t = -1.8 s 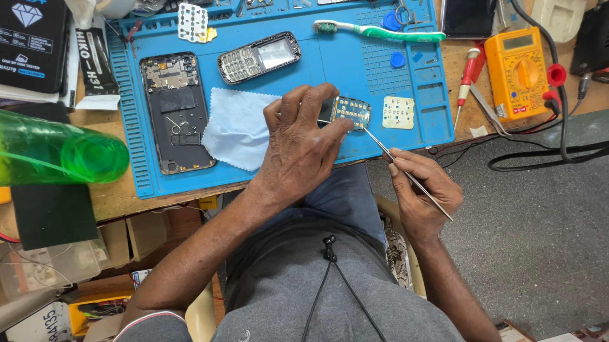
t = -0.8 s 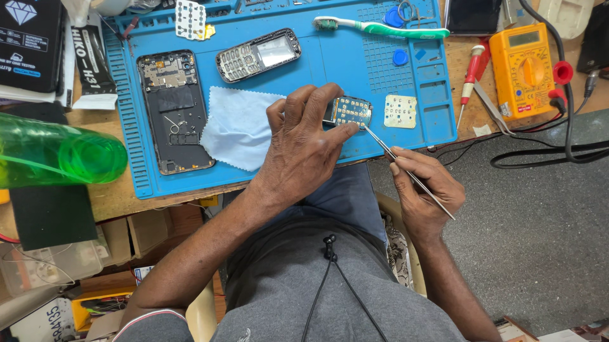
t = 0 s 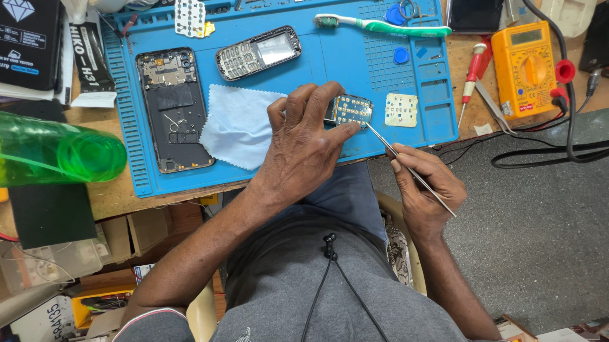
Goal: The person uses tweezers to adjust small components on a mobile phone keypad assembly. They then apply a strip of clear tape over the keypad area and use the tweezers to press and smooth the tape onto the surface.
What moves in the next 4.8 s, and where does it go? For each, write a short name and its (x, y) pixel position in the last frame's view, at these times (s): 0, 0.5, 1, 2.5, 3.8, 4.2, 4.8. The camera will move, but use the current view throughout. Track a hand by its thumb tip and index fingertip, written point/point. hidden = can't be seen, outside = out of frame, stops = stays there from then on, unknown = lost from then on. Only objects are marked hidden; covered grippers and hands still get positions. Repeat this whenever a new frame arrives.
metal tweezers: (410, 170) (411, 170) (410, 169) (407, 171) (442, 144) (431, 150) (431, 152)
left hand: (348, 139)/(357, 132) (348, 140)/(357, 132) (347, 139)/(357, 132) (347, 138)/(357, 130) (320, 134)/(319, 81) (323, 136)/(320, 81) (324, 137)/(320, 83)
right hand: (395, 163)/(400, 156) (396, 163)/(400, 156) (395, 162)/(399, 156) (392, 163)/(398, 158) (396, 135)/(419, 129) (390, 137)/(414, 134) (391, 138)/(413, 135)

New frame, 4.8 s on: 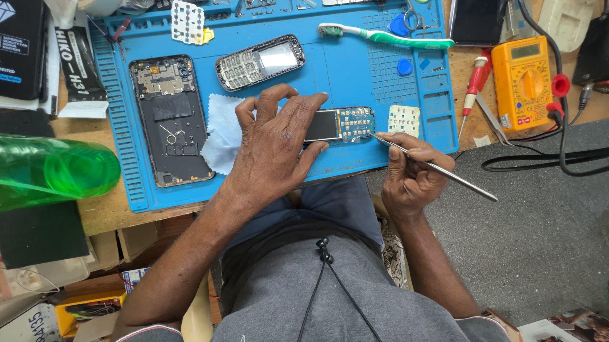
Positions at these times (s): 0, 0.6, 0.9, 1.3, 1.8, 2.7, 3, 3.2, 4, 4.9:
metal tweezers: (433, 166) (438, 165) (436, 166) (435, 166) (437, 166) (432, 167) (432, 166) (439, 164) (437, 164) (423, 29)
phone circuit board with screen: (340, 124) (340, 125) (339, 125) (339, 124) (339, 123) (338, 125) (338, 124) (338, 124) (338, 123) (296, 133)
left hand: (325, 150)/(322, 97) (325, 150)/(322, 97) (325, 150)/(322, 97) (325, 150)/(322, 97) (326, 150)/(322, 96) (325, 151)/(321, 96) (325, 150)/(322, 96) (325, 149)/(321, 96) (326, 149)/(321, 95) (223, 113)/(202, 70)
right hand: (392, 150)/(415, 149) (399, 147)/(423, 150) (398, 149)/(420, 150) (396, 149)/(418, 149) (399, 147)/(421, 149) (392, 149)/(415, 148) (393, 147)/(416, 148) (399, 145)/(422, 147) (397, 145)/(419, 145) (428, 76)/(441, 56)

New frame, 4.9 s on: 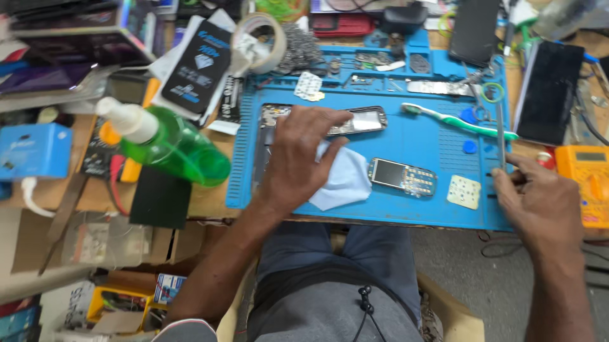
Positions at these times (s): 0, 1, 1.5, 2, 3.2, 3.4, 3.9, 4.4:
metal tweezers: (501, 138) (498, 153) stops
roll of clear tape: (258, 44) outside (255, 42) (309, 135) (327, 258) (329, 258) (324, 244) (312, 236)
left hand: (347, 148)/(351, 118) (262, 34)/(249, 19) (263, 94)/(259, 81) (265, 127)/(260, 83) (316, 230)/(334, 216) (317, 235)/(338, 222) (327, 231)/(334, 215) (310, 217)/(320, 210)
right hand: (498, 173)/(512, 162) (433, 188)/(442, 175) (354, 148)/(349, 124) (351, 156)/(333, 143) (332, 256)/(320, 273) (334, 257)/(323, 277) (349, 239)/(331, 251) (345, 242)/(323, 249)

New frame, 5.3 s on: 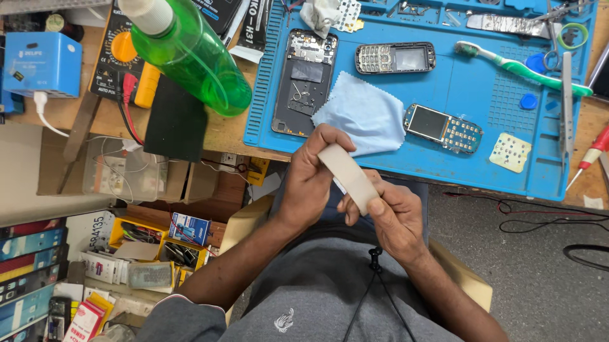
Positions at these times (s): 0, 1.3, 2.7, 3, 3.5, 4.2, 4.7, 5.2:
roll of clear tape: (347, 179) (345, 181) (343, 241) (342, 252) (336, 242) (335, 242) (338, 238) (339, 228)
left hand: (349, 157)/(357, 149) (331, 162)/(351, 149) (329, 229)/(347, 220) (328, 234)/(344, 217) (329, 225)/(340, 221) (327, 227)/(339, 223) (325, 223)/(342, 215) (334, 226)/(340, 209)
right hand: (377, 200)/(347, 194) (353, 205)/(359, 168) (349, 261)/(356, 222) (344, 264)/(352, 228) (341, 262)/(342, 229) (338, 261)/(337, 226) (342, 255)/(346, 223) (353, 241)/(356, 216)

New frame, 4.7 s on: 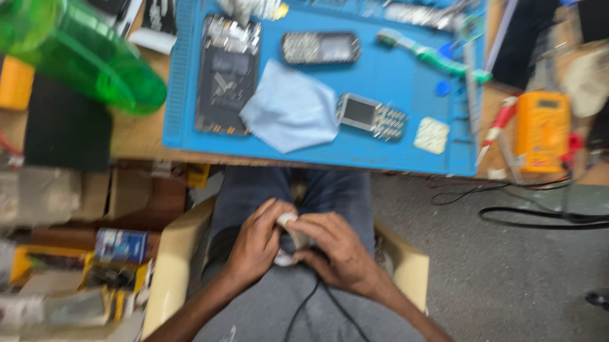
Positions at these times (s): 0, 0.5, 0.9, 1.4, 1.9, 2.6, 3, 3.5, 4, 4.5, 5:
roll of clear tape: (288, 238) (287, 228) (285, 223) (289, 220) (290, 220) (293, 223) (295, 222) (293, 223) (293, 228) (293, 229) (305, 236)
left hand: (273, 224)/(290, 213) (281, 227)/(286, 208) (292, 234)/(290, 218) (304, 235)/(296, 220) (309, 242)/(298, 215) (310, 246)/(301, 216) (310, 248)/(302, 218) (309, 247)/(302, 218) (305, 254)/(300, 225) (294, 263)/(293, 240) (282, 274)/(282, 260)
right hand: (295, 257)/(292, 222) (305, 239)/(304, 212) (309, 221)/(307, 210) (309, 217)/(309, 209) (309, 220)/(313, 214) (317, 221)/(318, 213) (321, 212)/(318, 210) (314, 212)/(318, 210) (321, 208)/(321, 211) (341, 203)/(342, 204) (367, 192)/(368, 194)

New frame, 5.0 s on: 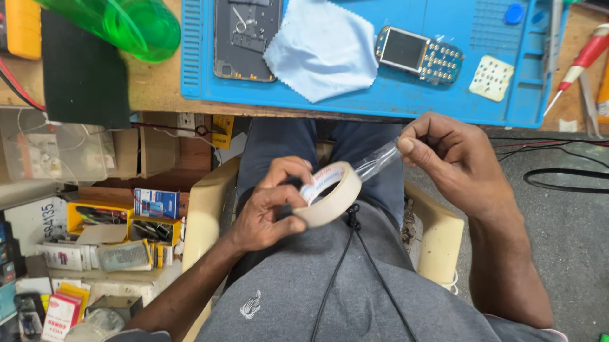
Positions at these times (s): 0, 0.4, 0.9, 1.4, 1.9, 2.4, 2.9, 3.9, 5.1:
roll of clear tape: (327, 194) (365, 201) (441, 208) (491, 232) (531, 186) outside (464, 212) (429, 201) (435, 192)
left hand: (302, 230)/(302, 218) (341, 215)/(332, 203) (464, 134)/(498, 158) (580, 242)/(570, 212) outside outside (466, 256)/(481, 149) (442, 240)/(451, 169) (453, 248)/(459, 156)
right hand: (400, 148)/(400, 150) (449, 186)/(457, 173) (584, 228)/(579, 222) outside (566, 229)/outside outside (557, 127)/(583, 111) (493, 102)/(501, 95) (488, 88)/(511, 65)

